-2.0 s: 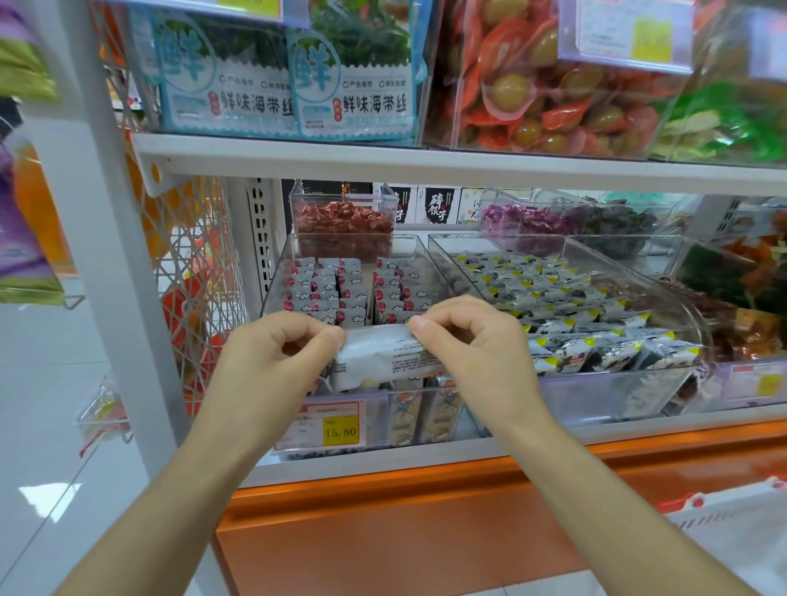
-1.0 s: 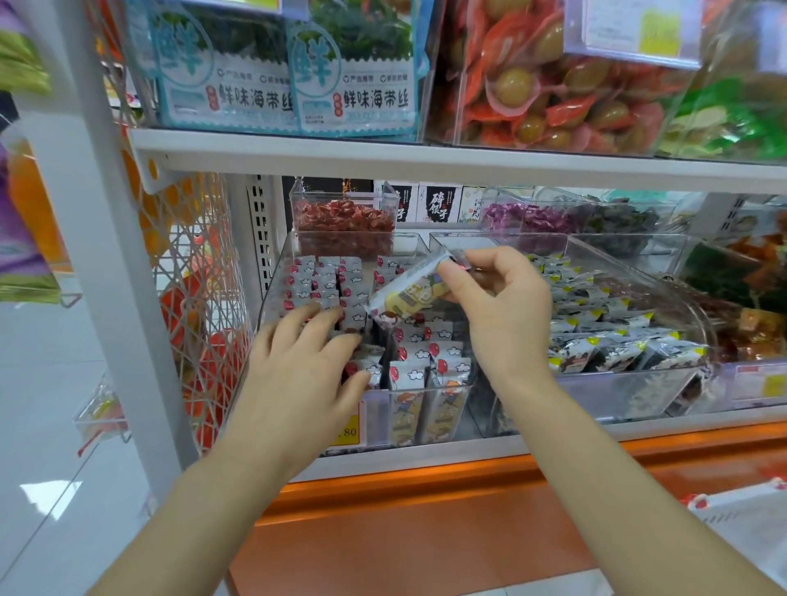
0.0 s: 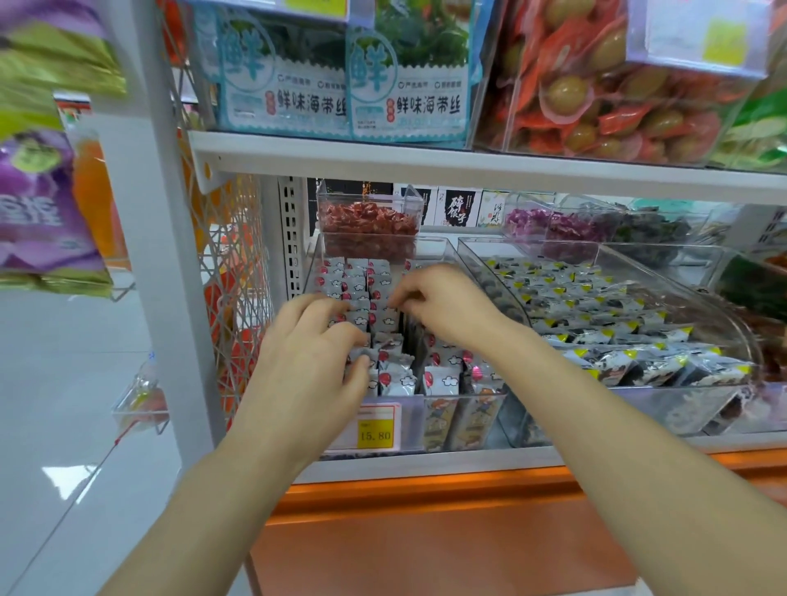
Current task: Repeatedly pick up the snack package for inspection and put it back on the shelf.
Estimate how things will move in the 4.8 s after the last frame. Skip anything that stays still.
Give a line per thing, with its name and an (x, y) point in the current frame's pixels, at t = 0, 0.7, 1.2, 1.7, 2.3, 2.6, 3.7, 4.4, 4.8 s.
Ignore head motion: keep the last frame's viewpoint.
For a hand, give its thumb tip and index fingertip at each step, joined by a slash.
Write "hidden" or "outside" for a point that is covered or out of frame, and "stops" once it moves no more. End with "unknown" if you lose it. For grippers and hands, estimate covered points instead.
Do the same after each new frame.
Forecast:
silver cartoon snack bar packet: hidden (423, 274) (416, 318) (398, 316) (418, 326) (420, 333) (425, 346) (466, 284) (459, 283)
left hand: (362, 349)/(363, 333) (351, 319)/(348, 270) (350, 310)/(365, 323) (330, 303)/(345, 315) (372, 333)/(372, 303) (379, 328)/(384, 294) (402, 362)/(398, 310) (404, 308)/(407, 291) (388, 325)/(395, 333)
right hand: (409, 296)/(387, 300) (464, 247)/(463, 253) (471, 295)/(464, 312) (458, 316)/(458, 315) (464, 321)/(462, 301) (459, 323)/(464, 317) (462, 313)/(459, 329) (479, 264)/(497, 254) (472, 258)/(493, 246)

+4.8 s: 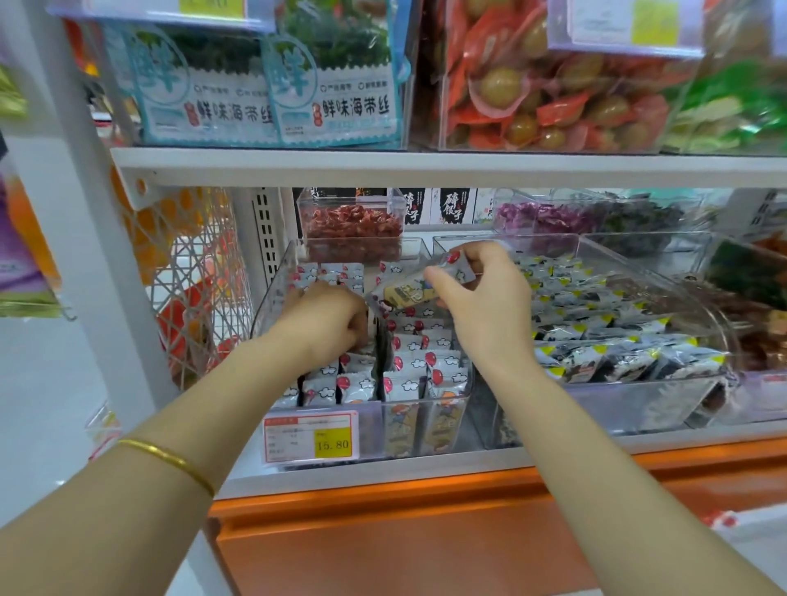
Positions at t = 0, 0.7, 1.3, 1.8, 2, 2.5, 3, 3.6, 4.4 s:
silver cartoon snack bar packet: (418, 285) (347, 326) hidden hidden hidden hidden hidden hidden hidden
silver cartoon snack bar packet: hidden hidden (351, 306) (358, 283) (362, 290) (400, 293) (382, 317) (363, 315) (378, 326)
left hand: (354, 330)/(358, 338) (316, 318)/(315, 305) (313, 331)/(312, 306) (296, 316)/(305, 297) (295, 323)/(306, 305) (294, 322)/(308, 305) (316, 311)/(332, 303) (289, 304)/(308, 333) (327, 321)/(331, 290)
right hand: (427, 259)/(451, 245) (352, 318)/(343, 313) (349, 296)/(347, 295) (378, 247)/(378, 257) (388, 265)/(387, 272) (438, 272)/(434, 278) (438, 299)/(429, 309) (415, 317)/(409, 306) (415, 319)/(410, 299)

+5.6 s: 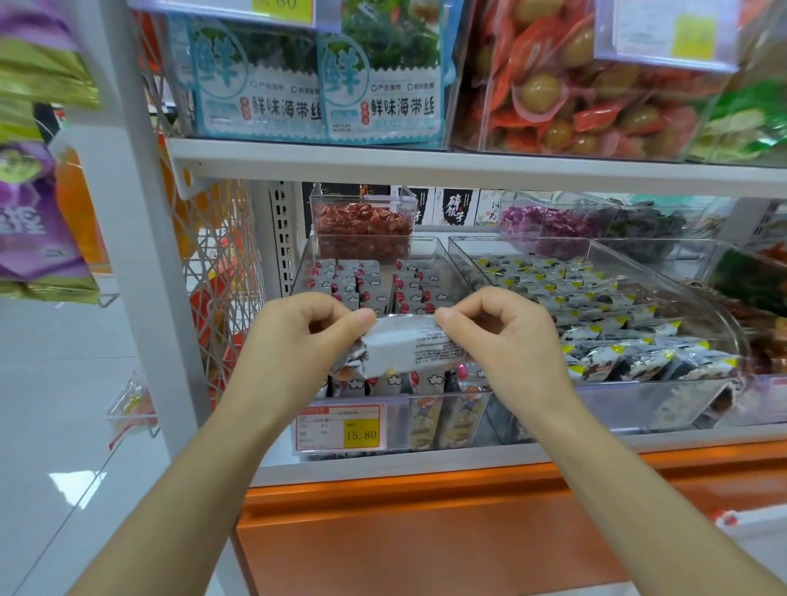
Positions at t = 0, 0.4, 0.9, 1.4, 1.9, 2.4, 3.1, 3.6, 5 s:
silver cartoon snack bar packet: (400, 345) (405, 312) (451, 275) (453, 276) (405, 275) (371, 313) hidden hidden hidden
silver cartoon snack bar packet: hidden hidden hidden hidden hidden hidden (374, 297) (407, 255) (432, 308)
left hand: (369, 306)/(357, 345) (367, 307)/(374, 286) (394, 316)/(388, 300) (385, 344)/(377, 335) (364, 332)/(374, 339) (353, 318)/(354, 315) (347, 312)/(342, 303) (326, 291)/(330, 276) (359, 319)/(379, 306)
right hand: (438, 308)/(445, 333) (426, 331)/(426, 284) (467, 271)/(482, 258) (463, 269)/(482, 259) (407, 268)/(425, 254) (390, 305)/(368, 312) (372, 291)/(375, 294) (441, 233)/(436, 238) (479, 310)/(489, 307)

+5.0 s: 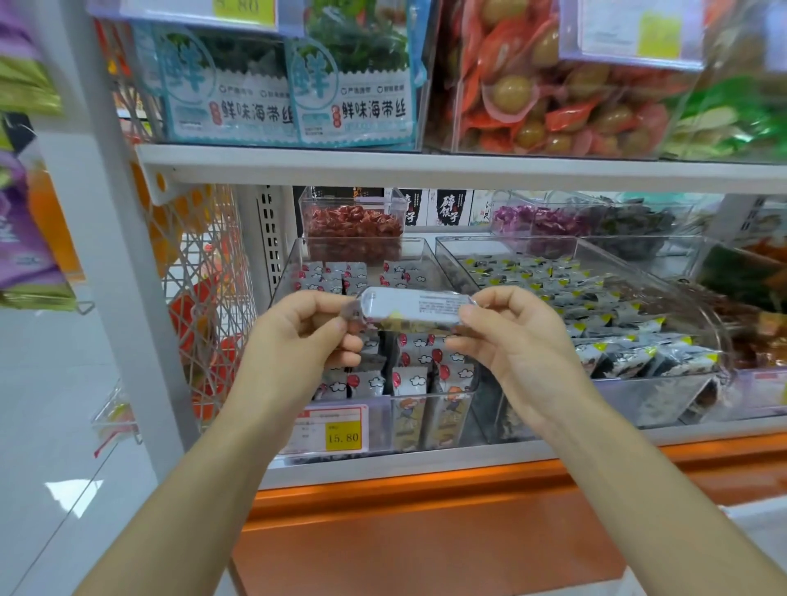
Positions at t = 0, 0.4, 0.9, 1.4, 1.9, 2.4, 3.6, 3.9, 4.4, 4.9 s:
silver cartoon snack bar packet: (412, 310) (416, 323) (419, 340) (401, 351) (402, 319) (456, 286) (358, 304) hidden hidden hidden
silver cartoon snack bar packet: hidden hidden hidden hidden hidden hidden hidden hidden (358, 282) (400, 297)
left hand: (339, 322)/(358, 308) (372, 316)/(379, 297) (386, 321)/(392, 302) (370, 321)/(372, 348) (375, 318)/(363, 273) (359, 293)/(357, 287) (368, 332)/(360, 310) (371, 330)/(354, 318) (370, 333)/(352, 322) (337, 304)/(323, 265)
right hand: (458, 310)/(469, 307) (452, 312)/(449, 305) (453, 305)/(454, 325) (440, 316)/(437, 332) (435, 314)/(432, 294) (470, 270)/(485, 262) (355, 293)/(345, 291) (375, 275)/(357, 278) (351, 266)/(354, 271) (450, 273)/(445, 281)

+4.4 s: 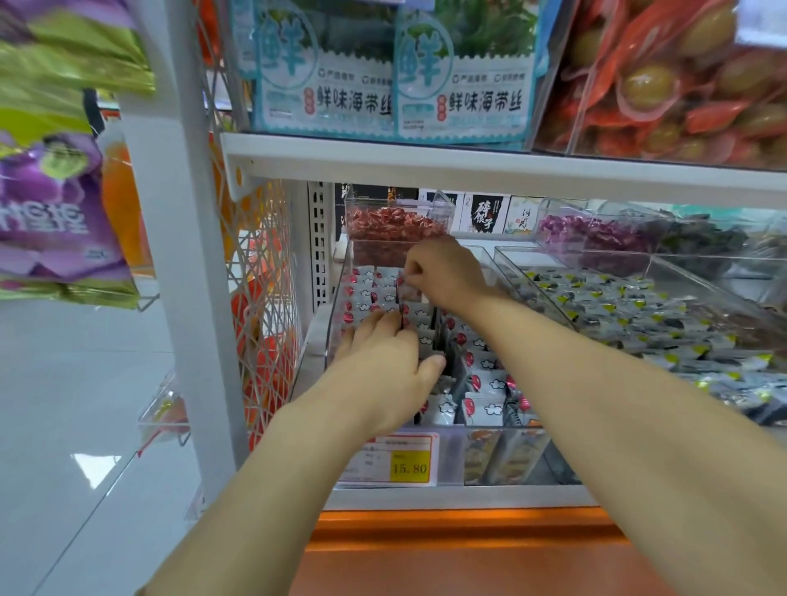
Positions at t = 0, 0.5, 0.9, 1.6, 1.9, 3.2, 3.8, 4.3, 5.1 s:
silver cartoon snack bar packet: (413, 290) (481, 314) (483, 345) (482, 336) (486, 341) (484, 384) (484, 338) (555, 305) (539, 304)
left hand: (438, 350)/(412, 335) (413, 319)/(394, 273) (411, 322)/(426, 325) (409, 334)/(409, 325) (448, 344)/(429, 334) (445, 337)/(440, 374) (449, 341)/(465, 312) (422, 305)/(433, 272) (435, 308)/(426, 287)
right hand: (408, 272)/(411, 278) (541, 291)/(538, 301) (555, 331)/(547, 351) (552, 347)/(547, 321) (542, 347)/(550, 347) (536, 346)/(526, 365) (518, 363)/(524, 311) (573, 298)/(586, 299) (558, 295)/(566, 287)

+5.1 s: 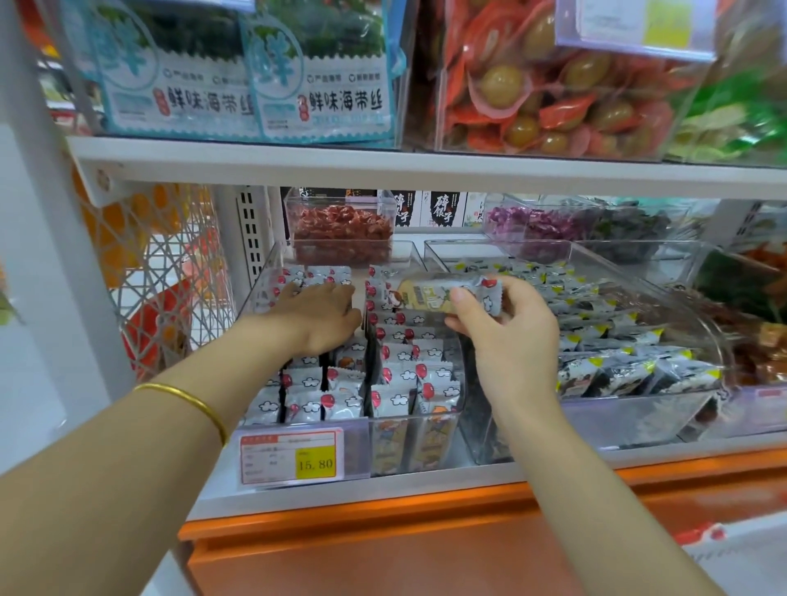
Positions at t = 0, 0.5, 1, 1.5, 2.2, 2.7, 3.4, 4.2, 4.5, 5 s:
silver cartoon snack bar packet: (443, 295) (369, 252) (340, 299) hidden hidden hidden hidden hidden hidden hidden
silver cartoon snack bar packet: hidden hidden hidden (346, 278) (368, 316) (394, 338) (370, 345) (387, 335) (386, 336) (393, 346)
left hand: (358, 304)/(353, 284) (355, 322)/(352, 314) (347, 334)/(346, 302) (348, 333)/(345, 301) (320, 309)/(313, 277) (321, 322)/(349, 332) (298, 331)/(310, 350) (313, 307)/(326, 332) (308, 320)/(324, 328) (338, 335)/(361, 324)
right hand: (456, 286)/(469, 277) (368, 239)/(373, 231) (334, 290)/(334, 300) (340, 264)/(337, 262) (425, 291)/(419, 303) (461, 315)/(472, 343) (427, 333)/(427, 313) (460, 316)/(452, 345) (455, 322)/(452, 332) (438, 354)/(434, 299)

